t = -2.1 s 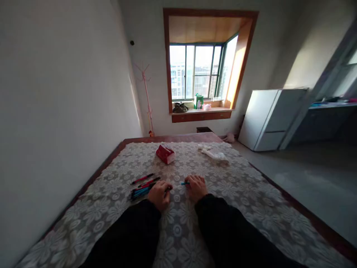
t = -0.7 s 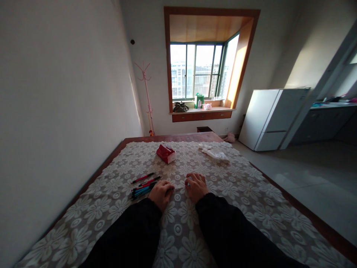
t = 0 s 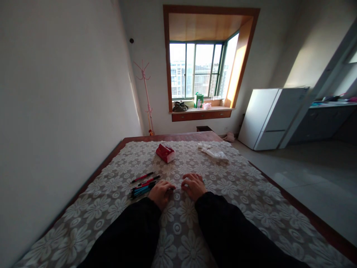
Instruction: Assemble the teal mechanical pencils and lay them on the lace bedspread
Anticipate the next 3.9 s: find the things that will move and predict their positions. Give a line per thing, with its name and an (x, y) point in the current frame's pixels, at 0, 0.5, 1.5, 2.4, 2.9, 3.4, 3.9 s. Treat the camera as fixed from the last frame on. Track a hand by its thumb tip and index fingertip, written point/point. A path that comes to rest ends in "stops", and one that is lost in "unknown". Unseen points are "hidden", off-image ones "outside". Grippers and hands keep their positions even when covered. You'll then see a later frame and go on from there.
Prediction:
teal mechanical pencil with black grip: (185, 185) (189, 185) (177, 190) (180, 188) (179, 188) stops
right hand: (184, 186)/(181, 186) (192, 187)/(186, 186) (184, 190)/(180, 190) (181, 191)/(180, 187) (181, 190)/(180, 187) stops

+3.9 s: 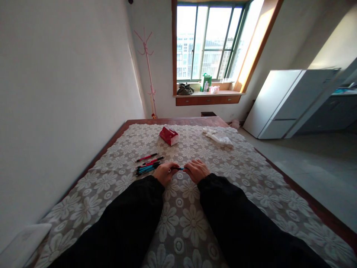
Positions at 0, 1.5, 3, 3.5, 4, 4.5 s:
teal mechanical pencil with black grip: (180, 169) (197, 159) (201, 159) stops
teal mechanical pencil with black grip: hidden (155, 164) (180, 165) (180, 170) stops
left hand: (177, 171)/(179, 168) (159, 167)/(164, 166) (177, 164)/(173, 163) (176, 169)/(174, 175) (179, 172)/(177, 171) (179, 173)/(178, 169)
right hand: (183, 169)/(186, 170) (202, 160)/(198, 158) (186, 167)/(182, 167) (184, 172)/(184, 173) (182, 172)/(184, 171) (182, 171)/(183, 170)

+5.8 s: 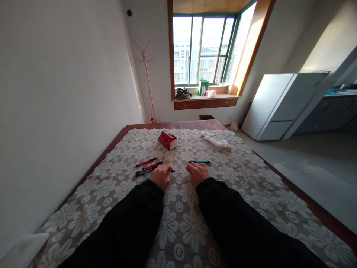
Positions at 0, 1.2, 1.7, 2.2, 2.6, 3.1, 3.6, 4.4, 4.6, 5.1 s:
left hand: (169, 170)/(172, 171) (172, 175)/(176, 174) stops
right hand: (189, 169)/(187, 171) (185, 175)/(184, 175) (185, 175)/(185, 175) (188, 174)/(186, 172) (184, 174)/(181, 175) (187, 175)/(182, 175) (189, 173)/(184, 170) stops

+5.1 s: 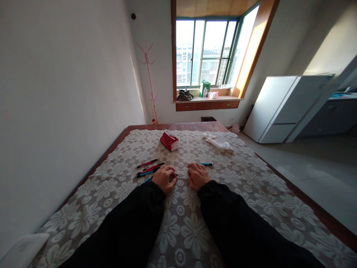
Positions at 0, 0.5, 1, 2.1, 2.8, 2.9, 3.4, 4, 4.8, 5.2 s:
left hand: (175, 178)/(176, 179) (175, 178)/(176, 179) (175, 178)/(176, 179) (177, 177)/(179, 178) (171, 174)/(175, 173) (172, 175)/(176, 173) (175, 179)/(181, 177) (174, 178)/(180, 174) stops
right hand: (191, 177)/(188, 175) (191, 178)/(188, 176) (191, 177)/(187, 175) (186, 178)/(184, 178) (190, 173)/(188, 173) (189, 173)/(187, 173) (188, 170)/(186, 172) (192, 172)/(190, 173) (189, 171)/(188, 173) (189, 172)/(187, 172)

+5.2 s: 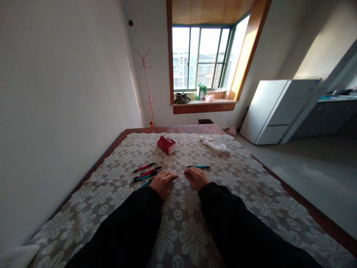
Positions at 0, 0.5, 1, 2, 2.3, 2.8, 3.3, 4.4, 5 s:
right hand: (186, 175)/(184, 176) (186, 176)/(183, 176) (191, 178)/(187, 172) (193, 175)/(190, 173) (189, 177)/(186, 171) (190, 174)/(187, 174) (187, 175)/(186, 175) (193, 179)/(186, 176) (192, 178)/(185, 174)

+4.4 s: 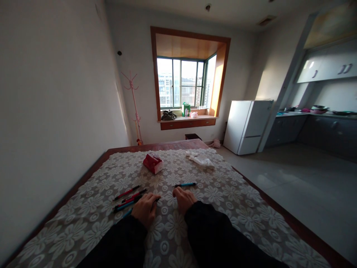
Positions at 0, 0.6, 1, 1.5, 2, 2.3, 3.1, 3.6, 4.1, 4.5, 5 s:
teal mechanical pencil with black grip: (156, 200) (156, 201) (156, 200) (157, 200) (157, 199) (157, 199) (156, 200) (156, 200) (156, 200) (157, 200) (162, 211)
left hand: (154, 204)/(161, 199) (154, 204)/(161, 199) (154, 203)/(161, 199) (154, 204)/(161, 198) (154, 203)/(162, 199) (154, 204)/(161, 199) (154, 204)/(161, 199) (154, 204)/(162, 199) (154, 203)/(161, 199) (154, 204)/(162, 199) (163, 211)/(170, 206)
right hand: (180, 199)/(174, 197) (180, 198)/(172, 195) (179, 198)/(172, 197) (179, 196)/(174, 194) (181, 195)/(175, 193) (180, 197)/(174, 194) (179, 201)/(172, 197) (178, 199)/(174, 197) (177, 198)/(173, 197) (176, 198)/(174, 198) (189, 202)/(186, 205)

